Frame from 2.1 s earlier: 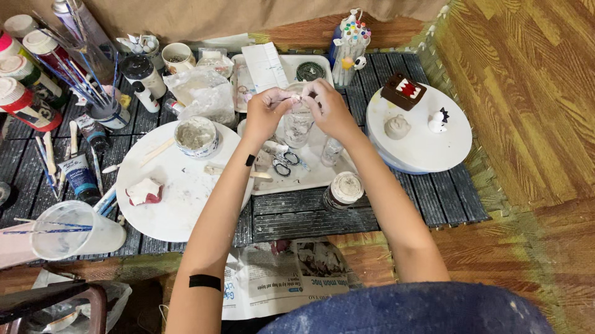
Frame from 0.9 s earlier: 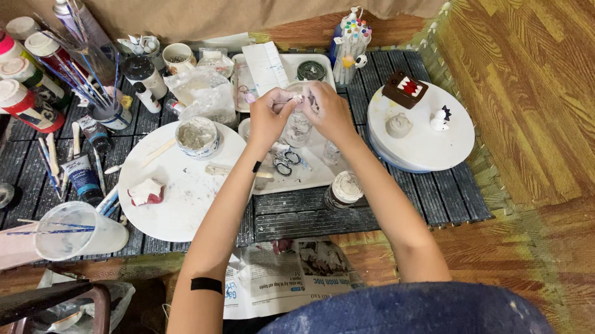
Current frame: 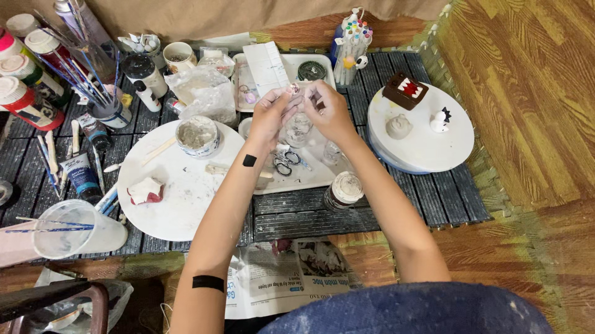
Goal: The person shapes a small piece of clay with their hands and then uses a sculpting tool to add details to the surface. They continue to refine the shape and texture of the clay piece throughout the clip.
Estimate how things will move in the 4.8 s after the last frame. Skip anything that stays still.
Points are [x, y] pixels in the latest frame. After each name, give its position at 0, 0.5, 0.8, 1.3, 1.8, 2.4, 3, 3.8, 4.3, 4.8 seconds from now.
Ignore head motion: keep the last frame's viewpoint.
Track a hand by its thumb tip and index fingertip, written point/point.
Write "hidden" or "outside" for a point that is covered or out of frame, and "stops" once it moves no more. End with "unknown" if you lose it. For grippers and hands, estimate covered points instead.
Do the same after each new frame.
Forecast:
small clay piece: [294, 90] [288, 113] [244, 195] [226, 231] [228, 235] [222, 232] [228, 235] [229, 236] [230, 240] [232, 246]
left hand: [287, 93]/[293, 89] [278, 119]/[285, 111] [236, 201]/[242, 191] [227, 237]/[230, 226] [229, 241]/[227, 231] [222, 238]/[220, 230] [229, 244]/[226, 234] [229, 244]/[227, 234] [230, 245]/[226, 235] [230, 254]/[230, 242]
right hand: [306, 100]/[310, 96] [307, 121]/[306, 111] [265, 236]/[263, 235] [231, 234]/[228, 226] [233, 233]/[233, 226] [237, 242]/[239, 235] [234, 235]/[234, 228] [234, 238]/[233, 228] [235, 238]/[236, 229] [240, 246]/[238, 237]

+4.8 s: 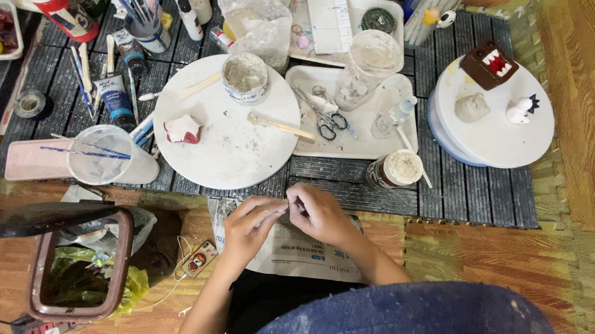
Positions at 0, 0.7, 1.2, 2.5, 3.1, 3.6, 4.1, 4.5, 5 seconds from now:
small clay piece: [284, 207] [255, 196] [254, 198] [266, 189] [270, 199] [279, 208] [281, 210] stops
thin sculpting tool: hidden hidden hidden [311, 110] [332, 184] [328, 204] [329, 210] [329, 207] [332, 210]
left hand: [280, 214]/[283, 203] [256, 203]/[257, 191] [255, 203]/[254, 194] [267, 199]/[265, 182] [273, 209]/[272, 193] [273, 211]/[282, 193] [276, 214]/[284, 197] [278, 215]/[287, 200] [280, 217]/[288, 199]
right hand: [290, 208]/[292, 199] [322, 136]/[319, 123] [313, 141]/[330, 117] [316, 110]/[316, 104] [330, 178]/[321, 173] [314, 206]/[316, 198] [313, 209]/[319, 207] stops

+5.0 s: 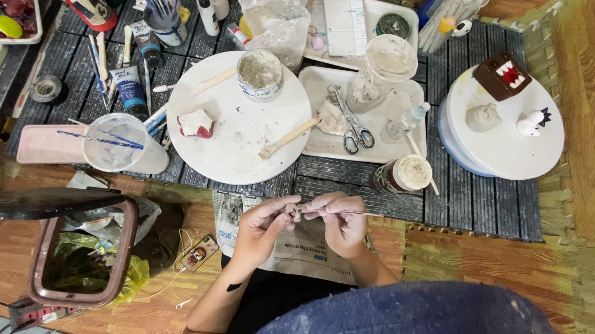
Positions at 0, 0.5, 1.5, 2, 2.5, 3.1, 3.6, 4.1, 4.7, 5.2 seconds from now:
thin sculpting tool: [341, 212] [337, 215] [339, 202] [339, 215] [341, 221] [334, 219] [330, 234] [327, 238] [340, 227] [333, 235]
left hand: [289, 216]/[297, 199] [290, 216]/[294, 196] [292, 217]/[294, 195] [294, 226]/[287, 211] [298, 219]/[282, 212] [297, 213]/[280, 206] [300, 210]/[282, 209] [304, 210]/[288, 214] [303, 217]/[287, 210] [302, 210]/[287, 211]
right hand: [324, 209]/[332, 205] [322, 212]/[331, 208] [326, 201]/[333, 195] [326, 217]/[332, 211] [319, 215]/[327, 214] [318, 213]/[323, 209] [310, 216]/[320, 215] [309, 216]/[318, 217] [320, 217]/[330, 216] [312, 216]/[319, 215]

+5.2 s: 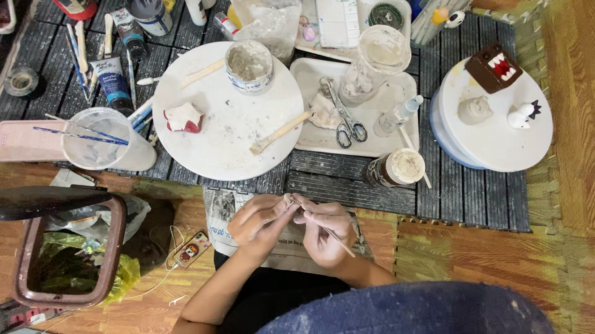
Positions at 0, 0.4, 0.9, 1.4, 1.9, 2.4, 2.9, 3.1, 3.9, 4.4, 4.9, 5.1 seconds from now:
thin sculpting tool: [328, 231] [331, 214] [330, 215] [332, 223] [332, 219] [335, 221] [338, 211] [336, 206] [340, 204] [323, 190] [311, 189] [310, 185]
left hand: [297, 206]/[281, 208] [289, 202]/[276, 202] [291, 206]/[274, 205] [294, 207]/[279, 208] [288, 206]/[279, 206] [291, 204]/[287, 191] [293, 204]/[289, 189] [290, 202]/[286, 191] [290, 206]/[287, 188] [290, 204]/[285, 186] [286, 203]/[284, 185] [284, 204]/[285, 187]
right hand: [307, 212]/[314, 211] [315, 203]/[323, 200] [310, 208]/[321, 205] [310, 205]/[321, 204] [312, 210]/[325, 208] [313, 209]/[325, 208] [320, 200]/[331, 196] [318, 202]/[331, 197] [323, 196]/[334, 194] [297, 198]/[299, 192] [297, 194]/[298, 189] [299, 191]/[303, 189]

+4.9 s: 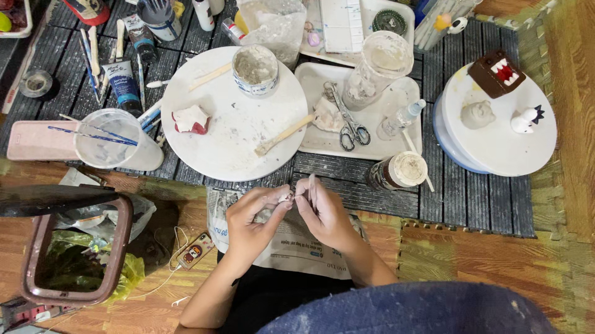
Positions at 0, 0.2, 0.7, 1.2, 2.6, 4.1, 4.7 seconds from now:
left hand: [288, 204]/[286, 187] [286, 206]/[287, 189] [282, 208]/[280, 197] [286, 210]/[288, 197] [285, 209]/[291, 196] [283, 213]/[295, 206] [285, 212]/[294, 206]

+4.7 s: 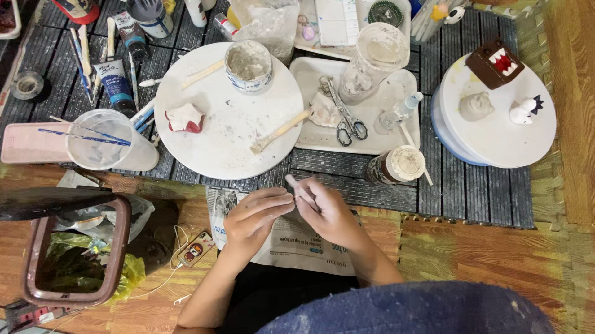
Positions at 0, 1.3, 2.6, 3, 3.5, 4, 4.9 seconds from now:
small clay piece: hidden [286, 202] [287, 202] [275, 197] [280, 203] [282, 203] [283, 210]
thin sculpting tool: [300, 189] [330, 205] [341, 201] [327, 192] [329, 209] [329, 201] [330, 198]
left hand: [281, 210]/[290, 203] [281, 210]/[279, 197] [285, 212]/[281, 199] [277, 208]/[275, 189] [281, 212]/[278, 193] [285, 211]/[281, 193] [283, 212]/[285, 202]
right hand: [296, 201]/[298, 193] [306, 208]/[325, 200] [317, 195]/[334, 194] [317, 196]/[306, 191] [303, 208]/[307, 205] [305, 199]/[308, 199] [308, 204]/[308, 203]

